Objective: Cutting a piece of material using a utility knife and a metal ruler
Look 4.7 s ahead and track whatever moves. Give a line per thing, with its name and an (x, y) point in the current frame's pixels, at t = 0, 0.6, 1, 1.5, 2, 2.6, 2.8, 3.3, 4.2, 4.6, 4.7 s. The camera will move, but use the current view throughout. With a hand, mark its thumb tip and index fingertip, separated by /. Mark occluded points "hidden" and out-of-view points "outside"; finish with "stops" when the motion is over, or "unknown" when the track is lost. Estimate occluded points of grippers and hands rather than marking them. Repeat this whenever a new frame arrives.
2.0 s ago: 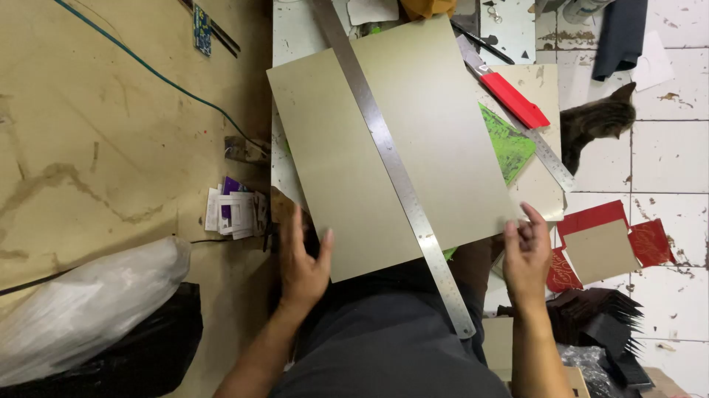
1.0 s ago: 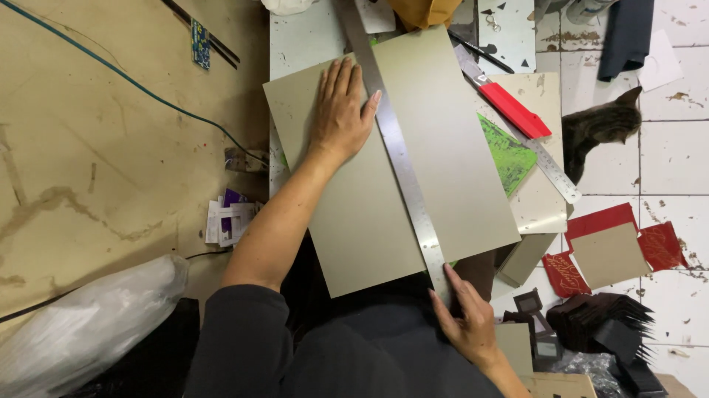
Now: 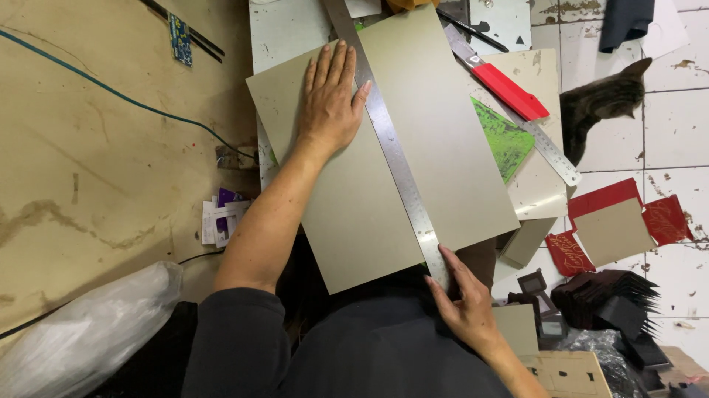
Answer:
red utility knife: (505, 87) (505, 87) (505, 87) (505, 87) (505, 87) (505, 87) (505, 87) (505, 87) (495, 74) (456, 82) (412, 82)
left hand: (368, 84)/(350, 49) (371, 83)/(355, 51) (371, 83)/(353, 54) (370, 84)/(352, 54) (369, 83)/(350, 48) (370, 84)/(351, 47) (370, 83)/(351, 48) (373, 85)/(362, 61) (395, 144)/(364, 79) (396, 158)/(364, 78) (395, 158)/(365, 78)
right hand: (429, 281)/(444, 249) (427, 284)/(447, 250) (432, 282)/(446, 252) (433, 284)/(445, 253) (434, 284)/(446, 251) (434, 284)/(445, 251) (434, 284)/(446, 251) (435, 287)/(446, 252) (494, 97)/(511, 72) (456, 102)/(457, 84) (409, 110)/(411, 70)

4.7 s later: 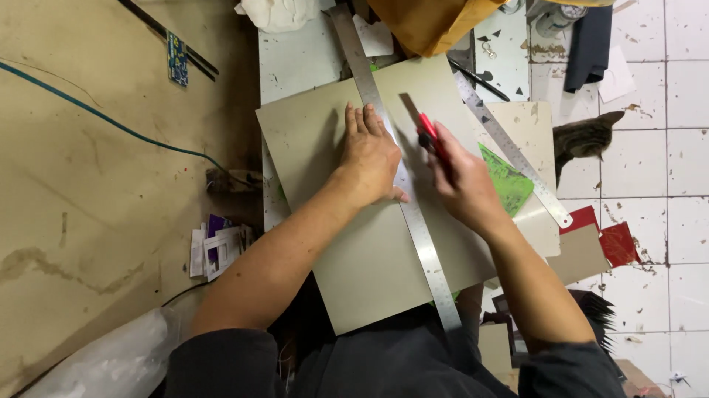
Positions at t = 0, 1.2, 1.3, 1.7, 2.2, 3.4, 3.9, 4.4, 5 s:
red utility knife: (434, 139) (431, 214) (449, 257) (475, 333) (453, 177) (457, 279) (473, 326) (514, 300) (389, 84)
right hand: (426, 162)/(431, 125) (451, 248)/(434, 206) (463, 303)/(456, 255) (483, 387)/(479, 337) (461, 207)/(456, 168) (481, 340)/(459, 282) (486, 384)/(477, 335) (530, 352)/(523, 291) (396, 119)/(390, 85)

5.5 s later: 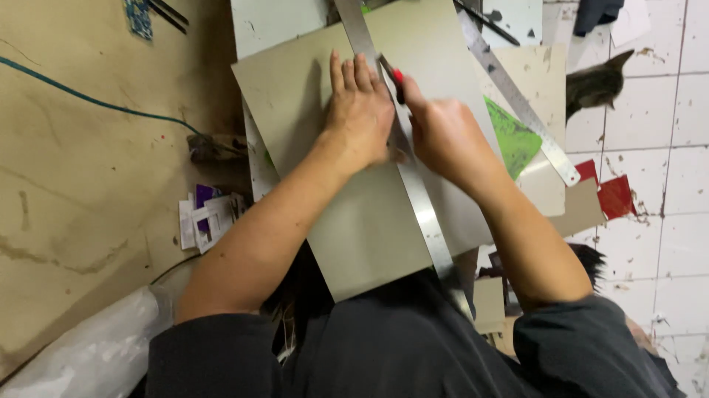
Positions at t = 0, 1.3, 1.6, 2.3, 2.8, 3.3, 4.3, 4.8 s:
red utility knife: (400, 81) (441, 103) (393, 37) (429, 154) (472, 287) (503, 202) (411, 121) (465, 277)
left hand: (406, 161)/(376, 66) (408, 165)/(375, 70) (406, 164)/(378, 73) (405, 161)/(372, 65) (409, 156)/(366, 90) (406, 161)/(371, 63) (397, 158)/(371, 66) (409, 156)/(365, 96)
right hand: (427, 118)/(399, 74) (454, 144)/(447, 101) (415, 82)/(397, 33) (449, 196)/(431, 149) (491, 339)/(480, 290) (511, 248)/(507, 200) (426, 169)/(413, 117) (485, 331)/(475, 282)

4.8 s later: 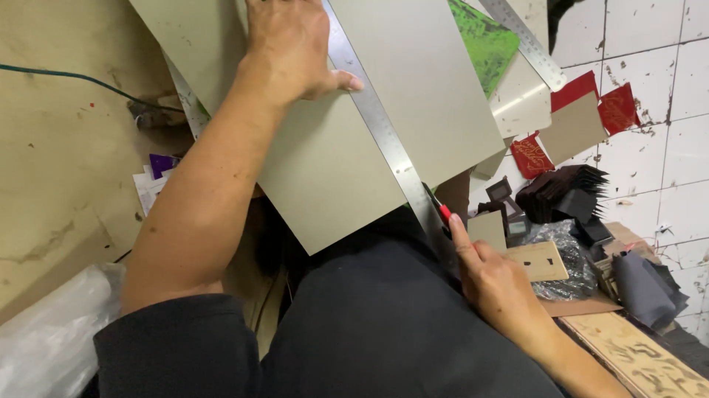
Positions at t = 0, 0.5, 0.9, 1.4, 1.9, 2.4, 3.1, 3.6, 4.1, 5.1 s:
red utility knife: (446, 214) (478, 193) outside outside (436, 191) (462, 216) outside (345, 24) (443, 207) outside
left hand: (367, 89)/(306, 22) (362, 91)/outside (336, 64)/outside (361, 88)/outside (366, 86)/(303, 22) (359, 84)/outside (359, 88)/outside (355, 88)/outside (363, 82)/(300, 15) (358, 87)/outside
right hand: (472, 266)/(456, 219) (506, 248)/(488, 189) outside outside (459, 244)/(443, 188) (497, 267)/(468, 208) outside (383, 76)/(348, 18) (467, 263)/(453, 208) outside

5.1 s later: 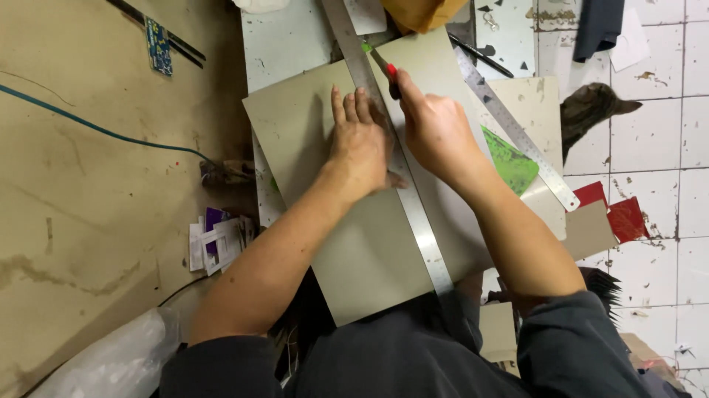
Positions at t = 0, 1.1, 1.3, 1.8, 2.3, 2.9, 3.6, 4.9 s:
red utility knife: (393, 75) (473, 305) (477, 315) (415, 105) (373, 63) (450, 249) (500, 265) (460, 274)
left hand: (409, 189)/(380, 104) (412, 183)/(369, 140) (411, 181)/(370, 115) (404, 190)/(373, 102) (408, 183)/(385, 101) (408, 183)/(369, 103) (407, 182)/(371, 91) (408, 182)/(369, 97)
right hand: (416, 116)/(396, 78) (497, 363)/(481, 306) (503, 376)/(486, 316) (428, 140)/(415, 104) (398, 100)/(378, 63) (472, 295)/(455, 245) (517, 307)/(502, 260) (483, 327)/(465, 268)

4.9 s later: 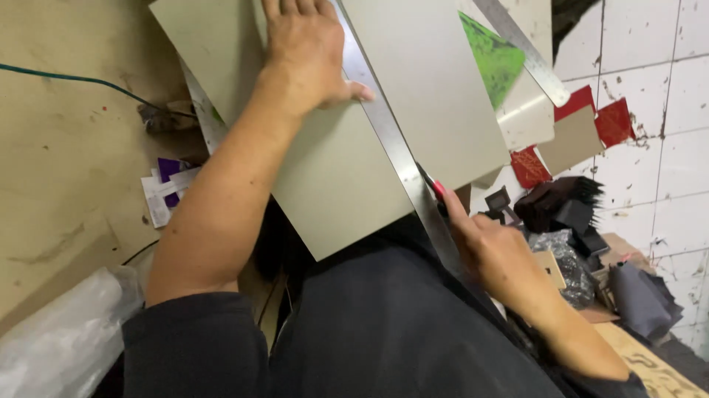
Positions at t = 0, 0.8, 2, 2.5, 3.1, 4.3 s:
long steel ruler: (378, 111) (361, 68) (379, 12) (391, 41) stops
red utility knife: (440, 192) (444, 204) (444, 78) stops
grey-beige cardboard sheet: (317, 135) (311, 123) (287, 116) (266, 106) (439, 49) (374, 101)
left hand: (376, 98)/outside (346, 88)/(279, 18) (172, 87)/(166, 91) (135, 111)/(127, 113) (356, 163)/(349, 132) (298, 122)/(293, 104)
right hand: (468, 244)/(445, 186) (426, 227)/(451, 196) (401, 109)/(403, 77) (372, 148)/(361, 108) (552, 220)/(548, 182) (492, 184)/(462, 153)

